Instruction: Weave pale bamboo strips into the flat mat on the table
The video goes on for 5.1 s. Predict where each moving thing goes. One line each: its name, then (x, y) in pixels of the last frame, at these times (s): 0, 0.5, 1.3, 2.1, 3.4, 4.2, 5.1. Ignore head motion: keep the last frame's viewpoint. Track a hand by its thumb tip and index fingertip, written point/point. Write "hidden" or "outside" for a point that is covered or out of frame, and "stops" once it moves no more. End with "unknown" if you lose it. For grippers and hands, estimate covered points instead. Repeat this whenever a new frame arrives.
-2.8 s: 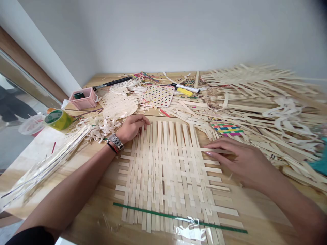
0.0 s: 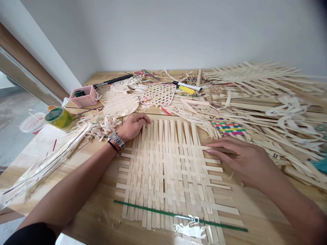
left hand: (145, 122)/(150, 125) (145, 121)/(150, 125) (144, 119)/(148, 118) (141, 112)/(144, 115) stops

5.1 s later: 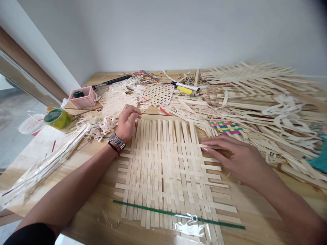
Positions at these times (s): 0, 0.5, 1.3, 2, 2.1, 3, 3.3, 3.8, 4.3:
left hand: (137, 114)/(141, 116) (139, 114)/(141, 115) (142, 116)/(141, 114) (142, 116)/(142, 114) (142, 116)/(142, 114) (141, 116)/(142, 114) (142, 116)/(142, 115) (141, 116)/(142, 114) (132, 127)/(131, 132)
right hand: (205, 147)/(202, 147) (205, 147)/(202, 147) (204, 146)/(201, 147) (204, 147)/(199, 147) (204, 147)/(200, 146) (211, 149)/(208, 146) (212, 148)/(208, 149) (208, 149)/(206, 149) (208, 147)/(204, 148)

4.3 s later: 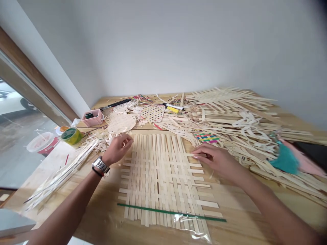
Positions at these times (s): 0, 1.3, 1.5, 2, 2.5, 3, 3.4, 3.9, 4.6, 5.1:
left hand: (133, 140)/(132, 144) (134, 149)/(132, 151) (134, 150)/(133, 151) (134, 150)/(133, 150) (134, 150)/(133, 151) (134, 150)/(133, 150) (138, 158)/(136, 149) stops
right hand: (192, 154)/(192, 156) (190, 155)/(189, 156) (190, 155)/(189, 156) (192, 155)/(190, 154) (198, 157)/(190, 153) (201, 151)/(193, 151) (191, 158)/(189, 154) (193, 153)/(191, 156) (189, 156)/(187, 155) (187, 158)/(188, 157)

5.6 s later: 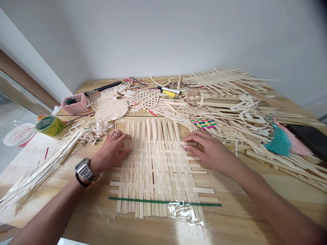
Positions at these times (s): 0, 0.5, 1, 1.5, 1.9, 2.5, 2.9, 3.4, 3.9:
left hand: (131, 148)/(132, 140) (128, 145)/(130, 140) (122, 140)/(127, 141) (123, 140)/(124, 140) (125, 140)/(124, 139) (131, 146)/(132, 140) (134, 150)/(136, 140) (135, 150)/(136, 141) (137, 151)/(136, 142)
right hand: (185, 145)/(185, 145) (187, 142)/(185, 145) (187, 141)/(184, 144) (187, 142)/(184, 144) (186, 143)/(184, 144) (180, 148)/(177, 143) (178, 150)/(173, 142) (178, 148)/(175, 144) (177, 148)/(176, 144)

